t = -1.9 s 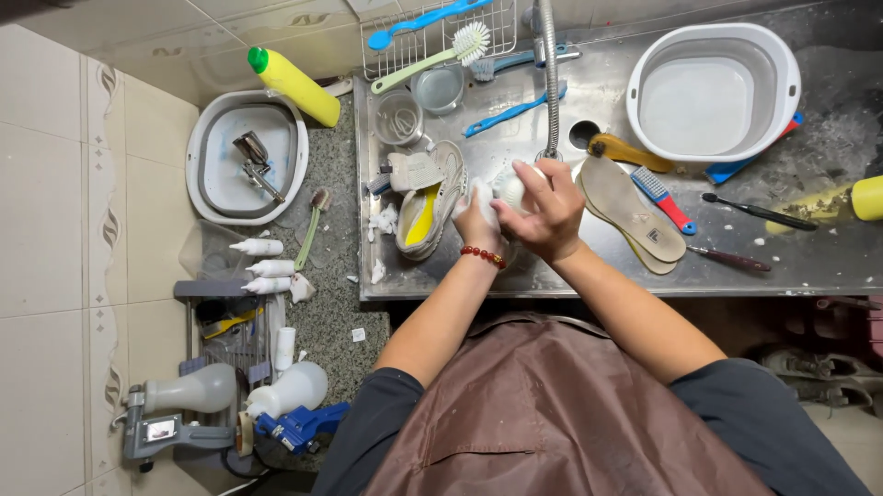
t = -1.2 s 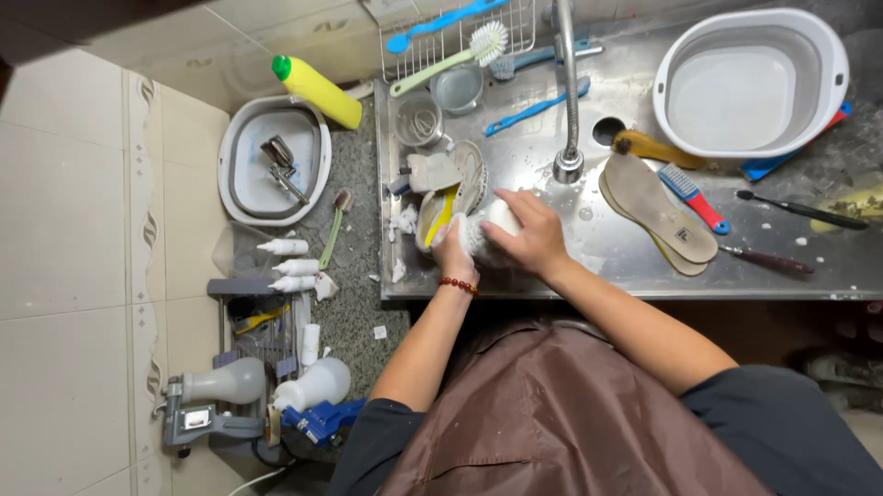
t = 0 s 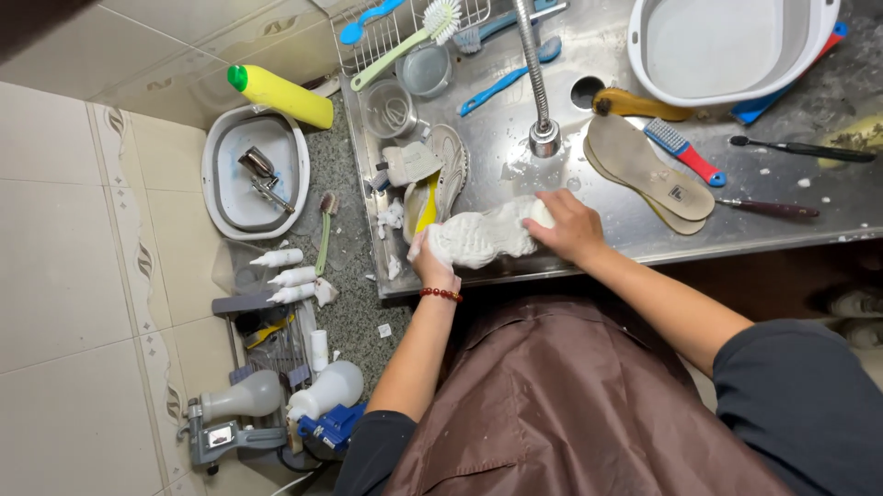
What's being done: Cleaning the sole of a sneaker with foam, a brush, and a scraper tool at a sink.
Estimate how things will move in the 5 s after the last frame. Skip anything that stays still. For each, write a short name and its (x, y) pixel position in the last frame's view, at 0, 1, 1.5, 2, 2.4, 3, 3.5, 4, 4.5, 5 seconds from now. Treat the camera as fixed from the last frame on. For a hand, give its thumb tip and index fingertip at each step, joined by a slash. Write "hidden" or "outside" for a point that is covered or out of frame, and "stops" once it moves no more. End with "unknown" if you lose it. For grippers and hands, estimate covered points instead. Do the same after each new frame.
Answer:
soapy beige sneaker: (483, 234) (508, 208) (541, 204) (513, 204) (500, 200) (487, 196) (477, 188) (470, 194) stops
white hand scrub brush: (539, 215) (544, 216) (566, 187) (572, 186) (540, 209) (528, 189) (523, 220) (504, 194) (504, 223) (512, 226)
left hand: (429, 228)/(438, 224) (478, 186)/(480, 177) (536, 198)/(528, 185) (543, 217)/(528, 222) (548, 235)/(529, 237) (529, 243)/(509, 237) (519, 240)/(504, 239) (520, 246)/(504, 244) (515, 245)/(502, 239) (511, 243)/(500, 235)
right hand: (519, 228)/(529, 197) (526, 232)/(547, 190) (545, 200)/(574, 152) (549, 210)/(558, 164) (533, 223)/(538, 185) (512, 198)/(530, 174) (509, 227)/(523, 187) (489, 194)/(505, 170) (495, 233)/(500, 196) (504, 241)/(506, 206)

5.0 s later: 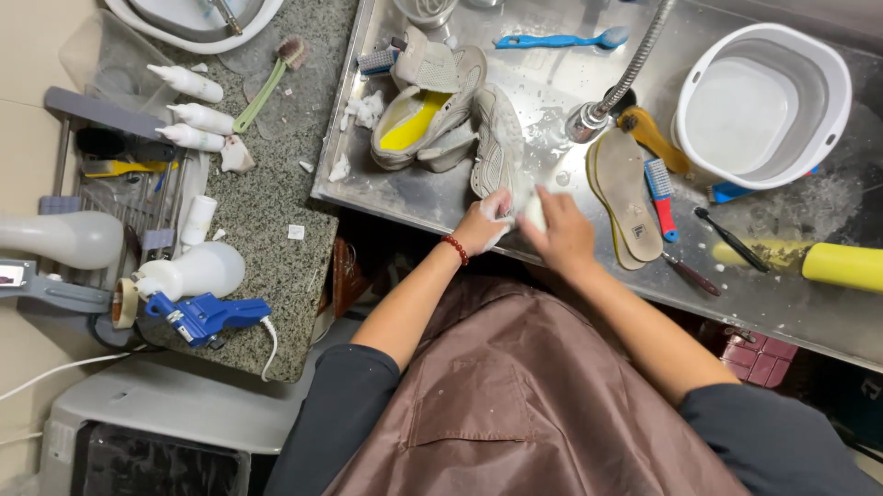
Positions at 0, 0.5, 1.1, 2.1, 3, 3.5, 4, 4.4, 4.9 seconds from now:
soapy beige sneaker: (498, 149) (501, 161) (516, 198) (485, 209) (504, 194) (528, 169) (530, 182) (515, 201) (529, 207)
white hand scrub brush: (534, 209) (541, 176) (574, 177) (553, 174) (556, 212) (562, 180) (552, 225) (558, 220) (579, 202)
left hand: (511, 221)/(504, 209) (511, 227)/(499, 215) (490, 204)/(478, 205) (456, 195)/(456, 197) (491, 210)/(475, 211) (532, 206)/(516, 203) (537, 100)/(546, 78) (553, 126)/(559, 120) (550, 133)/(551, 130)
right hand: (520, 220)/(538, 186) (528, 177)/(541, 160) (556, 181)/(579, 162) (540, 174)/(563, 151) (584, 188)/(568, 185) (561, 162)/(576, 158) (563, 205)/(572, 195) (572, 204)/(579, 189) (573, 195)/(597, 173)

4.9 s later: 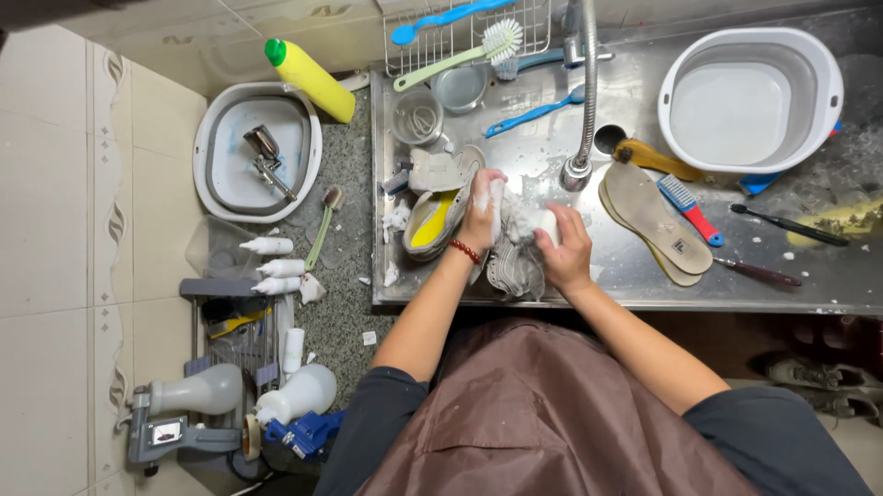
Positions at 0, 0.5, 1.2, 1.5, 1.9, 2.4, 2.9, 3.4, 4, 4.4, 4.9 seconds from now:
soapy beige sneaker: (513, 245) (514, 229) (513, 242) (511, 237) (555, 248) (548, 242) (514, 250) (513, 242) (522, 255) (506, 246) (510, 263)
white hand scrub brush: (542, 226) (535, 200) (540, 232) (531, 232) (583, 221) (557, 231) (558, 233) (596, 233) (614, 257) (599, 245) (595, 254)
left hand: (501, 182)/(504, 178) (504, 202)/(508, 196) (499, 212)/(504, 217) (503, 210)/(509, 212) (577, 264)/(549, 208) (565, 266)/(551, 220) (515, 244)/(513, 223) (483, 238)/(497, 227) (480, 238)/(474, 231) (466, 229)/(461, 228) (471, 243)/(465, 239)
right hand: (534, 222)/(547, 198) (525, 217)/(541, 188) (527, 240)/(536, 207) (519, 246)/(526, 212) (585, 226)/(604, 190) (554, 250)/(563, 211) (540, 233)/(554, 206) (541, 249)/(550, 224) (560, 262)/(566, 237) (556, 259)/(562, 232) (546, 263)/(548, 236)

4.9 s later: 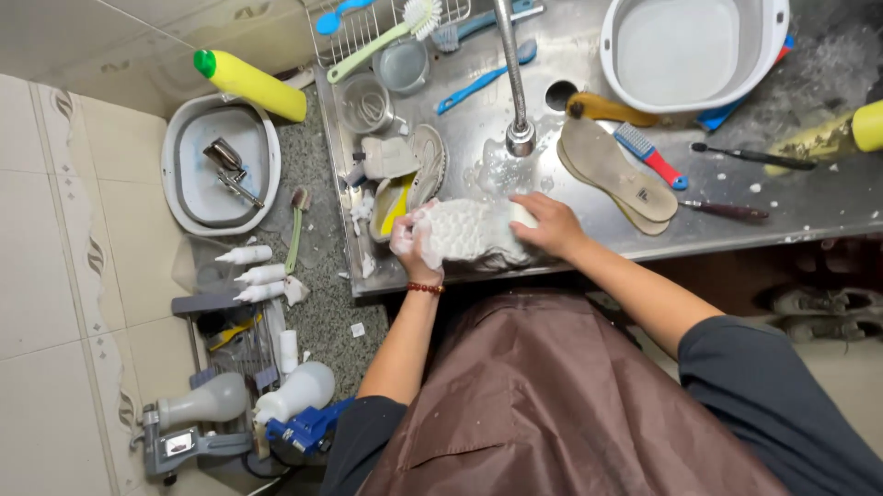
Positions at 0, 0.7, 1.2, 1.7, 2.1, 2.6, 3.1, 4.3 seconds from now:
soapy beige sneaker: (470, 231) (462, 212) (483, 200) (487, 194) (507, 184) (508, 186) (523, 189) (520, 181)
white hand scrub brush: (520, 216) (534, 202) (557, 194) stops
flexible metal faucet hose: (517, 90) (517, 90) (517, 90) (506, 68) (465, 72) (502, 76) (500, 76) (495, 79)
left hand: (426, 218)/(420, 214) (415, 199)/(408, 185) (413, 186)/(415, 179) (417, 174)/(426, 161) (438, 161)/(446, 149) (445, 147)/(465, 136) (469, 152)/(471, 141) (478, 141)/(479, 126)
right hand: (503, 226)/(502, 198) (526, 222)/(528, 190) outside/(533, 3) (497, 90)/(473, 77) (436, 129)/(431, 118) (474, 134)/(466, 122) (468, 136)/(462, 118) (528, 210)/(553, 177)

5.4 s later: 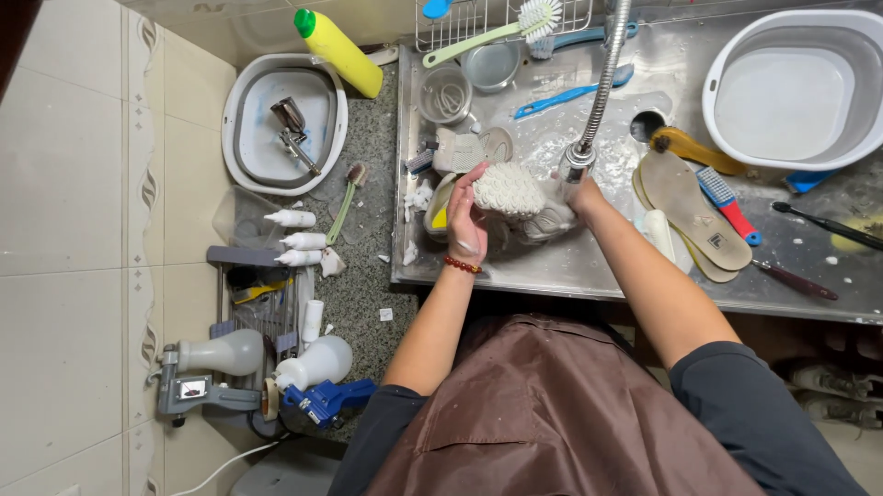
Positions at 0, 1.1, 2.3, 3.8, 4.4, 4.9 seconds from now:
soapy beige sneaker: (521, 201) (507, 213) (624, 217) (566, 218) stops
metal scraper with dark red handle: (791, 278) (791, 278) (791, 278) (665, 241) (607, 234) (610, 219)
left hand: (465, 188)/(480, 171) (410, 201)/(430, 201) (561, 159)/(574, 156) (518, 194)/(511, 187) (539, 206)/(525, 190) (542, 202)/(525, 190)
right hand: (567, 165)/(552, 176) (559, 173)/(542, 179) (675, 250)/(689, 226) (673, 261)/(672, 250) (622, 248)/(618, 238) (627, 244)/(628, 249)

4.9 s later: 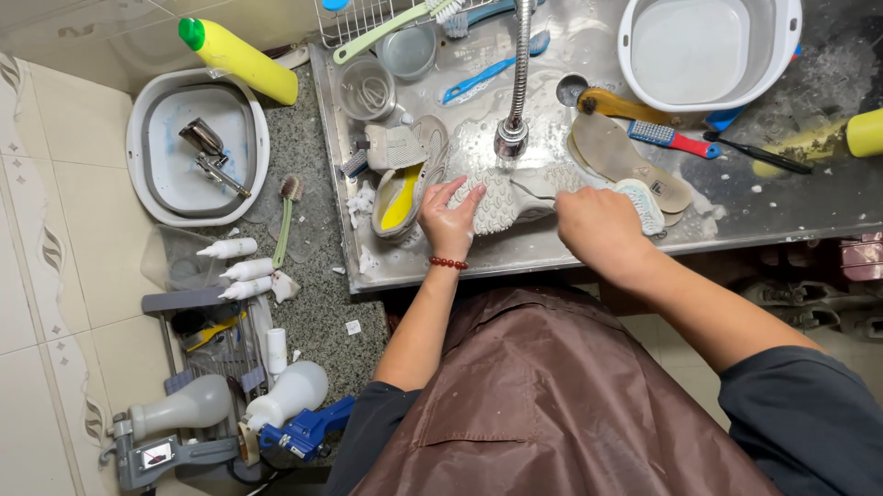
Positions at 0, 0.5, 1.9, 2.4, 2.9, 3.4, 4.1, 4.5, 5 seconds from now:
soapy beige sneaker: (510, 198) (512, 198) (528, 198) (531, 200) (532, 201) (525, 202) (494, 193) (480, 194) (466, 196)
metal scraper with dark red handle: (549, 198) (556, 197) (572, 210) (563, 199) (561, 207) (566, 193) (584, 223) (569, 211) (557, 217)
left hand: (482, 191)/(463, 181) (478, 190)/(460, 180) (491, 189)/(475, 176) (502, 187)/(487, 175) (503, 195)/(488, 179) (495, 187)/(479, 172) (450, 182)/(436, 173) (434, 184)/(421, 175) (415, 183)/(410, 178)
right hand: (571, 219)/(574, 223) (570, 208)/(578, 209) (583, 224)/(587, 216) (579, 216)/(572, 204) (584, 234)/(578, 220) (586, 220)/(579, 213) (601, 239)/(599, 228) (586, 226)/(580, 217) (576, 231)/(568, 222)

